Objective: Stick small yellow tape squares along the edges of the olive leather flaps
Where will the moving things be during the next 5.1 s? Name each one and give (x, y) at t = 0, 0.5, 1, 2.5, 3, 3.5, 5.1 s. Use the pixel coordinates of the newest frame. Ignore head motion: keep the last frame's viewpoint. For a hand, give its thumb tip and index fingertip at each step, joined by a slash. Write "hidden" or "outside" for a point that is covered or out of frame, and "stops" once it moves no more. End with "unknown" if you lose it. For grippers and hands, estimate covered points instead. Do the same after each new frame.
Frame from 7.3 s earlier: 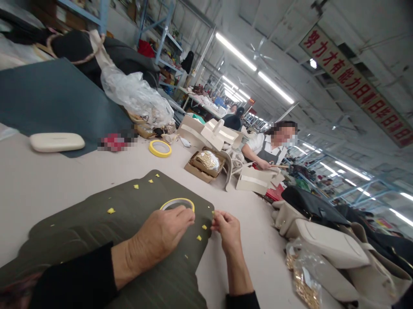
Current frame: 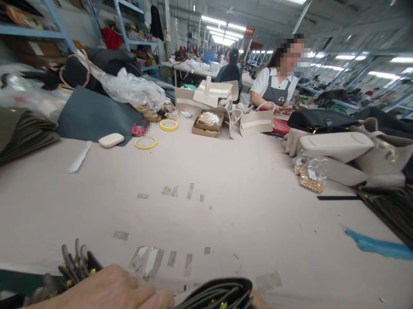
stack of olive leather flaps: (200, 298) (209, 255) (216, 219) (184, 194) (165, 196) (164, 198) (185, 196)

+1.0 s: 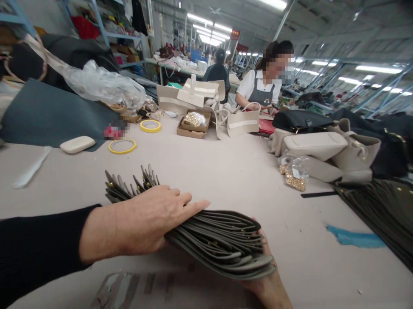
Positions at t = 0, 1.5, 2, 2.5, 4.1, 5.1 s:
stack of olive leather flaps: (200, 233) (165, 206) (136, 214) (135, 217) (166, 209) (193, 216)
left hand: (167, 228)/(206, 206) (71, 177)/(82, 151) (77, 180)/(93, 170) (84, 195)/(93, 175) (106, 193)/(115, 166) (183, 251)/(196, 207)
right hand: (231, 258)/(245, 224) (204, 212)/(192, 196) unknown

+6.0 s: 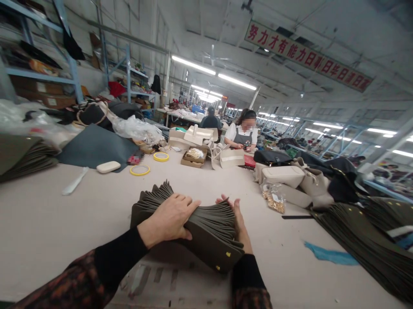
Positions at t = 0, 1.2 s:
stack of olive leather flaps: (197, 227) (188, 229)
right hand: (239, 197)/(224, 196) (264, 220)/(255, 207)

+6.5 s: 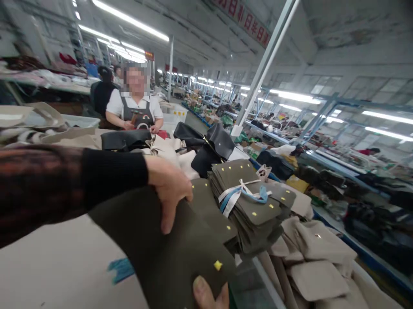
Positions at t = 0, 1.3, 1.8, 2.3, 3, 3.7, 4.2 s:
stack of olive leather flaps: (169, 249) (204, 214) (204, 210) (205, 215) (202, 206) (203, 209) (208, 223)
left hand: (163, 230)/(182, 210) (210, 199)/(214, 194) (186, 206)/(176, 203) (189, 205)/(177, 204) (189, 205)/(178, 204) (188, 210)/(178, 210) (189, 205)/(179, 206)

